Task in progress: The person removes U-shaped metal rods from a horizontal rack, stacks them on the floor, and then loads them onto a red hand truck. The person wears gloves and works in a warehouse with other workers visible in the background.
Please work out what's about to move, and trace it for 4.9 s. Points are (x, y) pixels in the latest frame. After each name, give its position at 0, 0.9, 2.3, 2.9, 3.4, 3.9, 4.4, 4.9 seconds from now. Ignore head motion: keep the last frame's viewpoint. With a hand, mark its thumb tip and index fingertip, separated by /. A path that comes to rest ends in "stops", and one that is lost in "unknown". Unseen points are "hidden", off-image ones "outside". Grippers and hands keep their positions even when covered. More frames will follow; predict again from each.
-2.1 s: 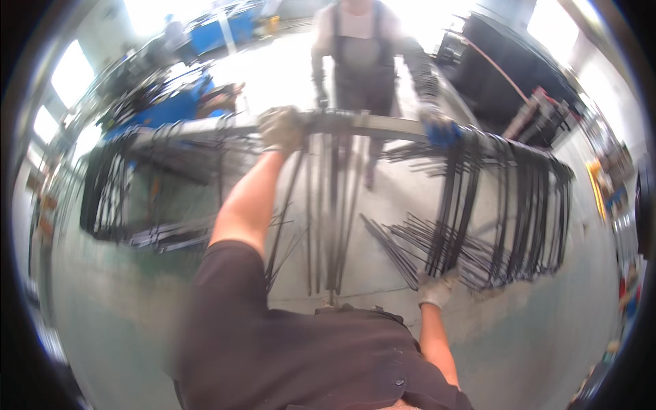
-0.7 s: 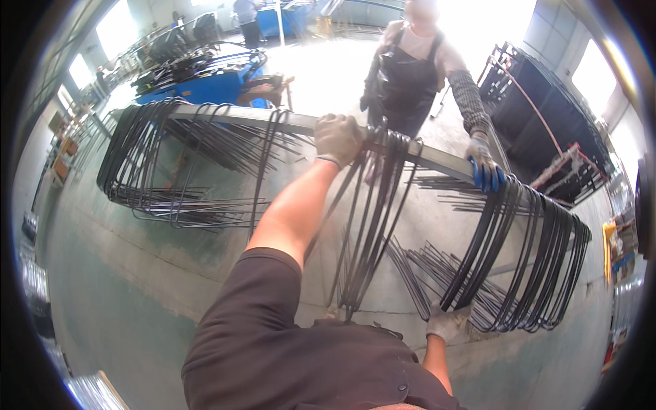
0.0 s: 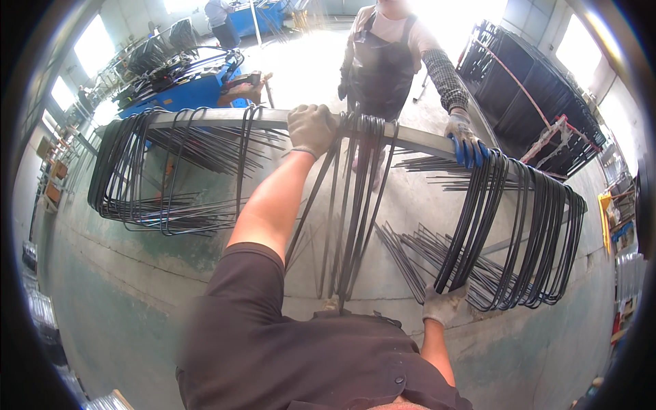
left hand: (330, 114)/(324, 117) (340, 123)/(334, 117) (271, 367)/(271, 365) (216, 314)/(218, 312) (186, 219)/(189, 215) (213, 110)/(216, 105) (236, 107)/(237, 114) (233, 117)/(237, 114)
right hand: (433, 286)/(470, 280) (436, 288)/(469, 284) (429, 286)/(466, 283) (185, 305)/(172, 251) (257, 136)/(261, 124) (291, 103)/(309, 114) stops

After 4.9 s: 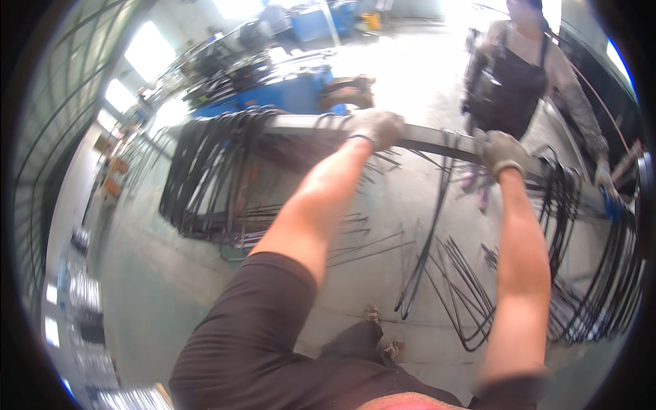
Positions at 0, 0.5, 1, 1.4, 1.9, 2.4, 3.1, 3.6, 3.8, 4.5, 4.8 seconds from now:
left hand: (388, 131)/(389, 127) (402, 117)/(393, 126) (404, 118)/(396, 127) (403, 117)/(395, 127) (405, 118)/(395, 126) (400, 120)/(391, 127) (420, 136)/(416, 138) (403, 120)/(395, 128) (401, 120)/(394, 128) (404, 118)/(396, 125) (403, 115)/(397, 123)
right hand: (481, 130)/(489, 144) (480, 129)/(491, 145) (481, 129)/(493, 144) (480, 128)/(492, 143) (482, 130)/(492, 145) (481, 131)/(491, 147) (490, 141)/(497, 142) (481, 133)/(489, 148) (480, 133)/(488, 148) (524, 172)/(534, 155) unknown

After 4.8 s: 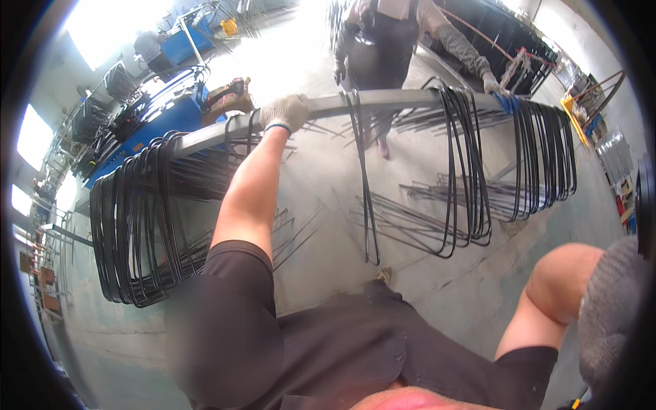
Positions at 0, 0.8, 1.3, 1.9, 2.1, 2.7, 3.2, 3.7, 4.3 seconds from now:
right hand: (610, 171)/(622, 143) (604, 217)/(618, 204) (480, 200)/(497, 174) (425, 319)/(427, 318) (420, 328)/(424, 327) (412, 315)/(416, 315) stops

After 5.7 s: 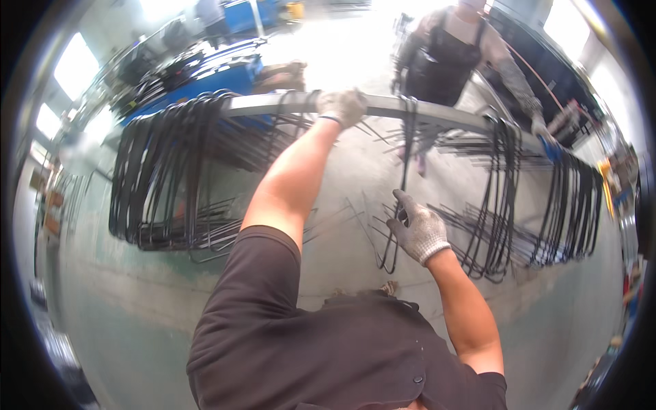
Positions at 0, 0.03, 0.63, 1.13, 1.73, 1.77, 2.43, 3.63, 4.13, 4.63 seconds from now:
left hand: (358, 97)/(351, 96) (360, 96)/(353, 94) (332, 96)/(327, 103) (332, 94)/(317, 104) (330, 94)/(317, 104) (330, 95)/(317, 104) (326, 93)/(313, 101) (322, 102)/(319, 94) (308, 314)/(305, 312) (343, 302)/(339, 300)
right hand: (390, 223)/(395, 193) (384, 220)/(387, 189) (403, 117)/(407, 108) (411, 103)/(418, 114) (413, 103)/(417, 114) (413, 103)/(417, 114) (409, 102)/(416, 88) (407, 337)/(409, 338) (423, 325)/(423, 325) (436, 313)/(437, 312)

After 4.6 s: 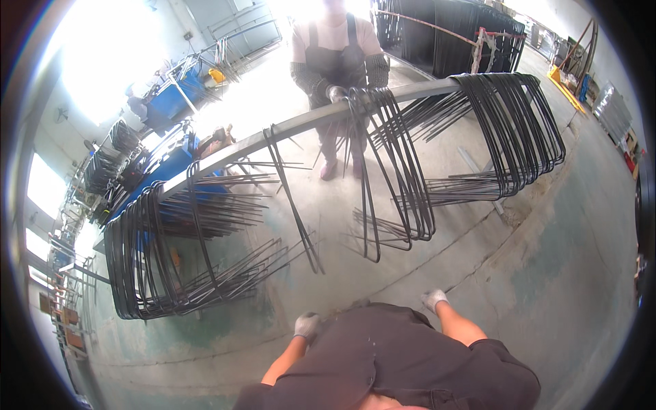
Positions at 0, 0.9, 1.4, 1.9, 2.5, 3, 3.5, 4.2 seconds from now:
bunch of black U-shaped metal rods: (400, 164) (400, 164) (400, 164) (400, 164) (400, 164) (400, 164) (403, 172) (354, 172)
left hand: (322, 316)/(320, 316) (321, 329)/(320, 329) (320, 322)/(317, 322) (316, 319)/(313, 319) (312, 320)/(313, 319) (315, 319)/(314, 318) (320, 326)/(317, 327) (311, 323)/(308, 324)
right hand: (421, 297)/(424, 295) (427, 307)/(429, 302) (407, 305)/(411, 305) (404, 313)/(407, 313) (415, 299)/(420, 298) (448, 216)/(460, 209) (419, 233)/(420, 229) (352, 210)/(347, 194)

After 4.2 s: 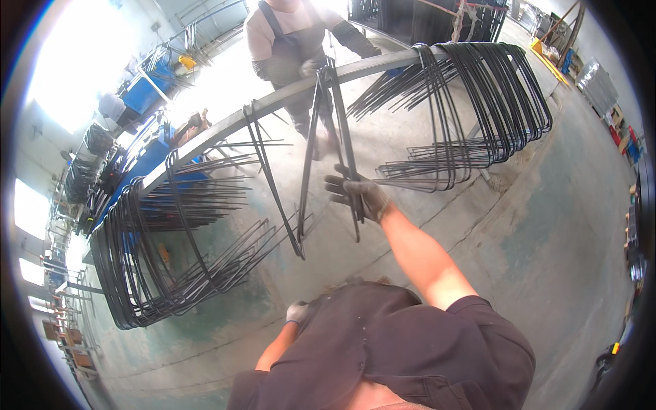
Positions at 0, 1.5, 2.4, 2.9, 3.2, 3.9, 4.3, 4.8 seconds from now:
bunch of black U-shaped metal rods: (342, 143) (371, 137) (405, 109) (423, 105) (432, 103) hidden hidden hidden
thin bunch of black U-shaped metal rods: (272, 182) (272, 182) (272, 182) (272, 182) (272, 182) (272, 182) (251, 189) (182, 211)
small bunch of black U-shaped metal rods: (184, 220) (184, 220) (184, 220) (184, 220) (184, 220) (184, 220) (192, 238) (166, 241)
left hand: (311, 302)/(307, 304) (303, 304)/(304, 301) (313, 305)/(314, 306) (311, 315)/(312, 317) (313, 316)/(312, 318) (308, 317)/(309, 315) (204, 281)/(199, 279) (177, 252)/(174, 251)
right hand: (345, 183)/(336, 167) (358, 138)/(365, 141) (429, 162)/(435, 159) (444, 159)/(449, 157) (448, 163)/(456, 159) (420, 226)/(435, 223) (340, 219)/(350, 200) (294, 209)/(300, 207)

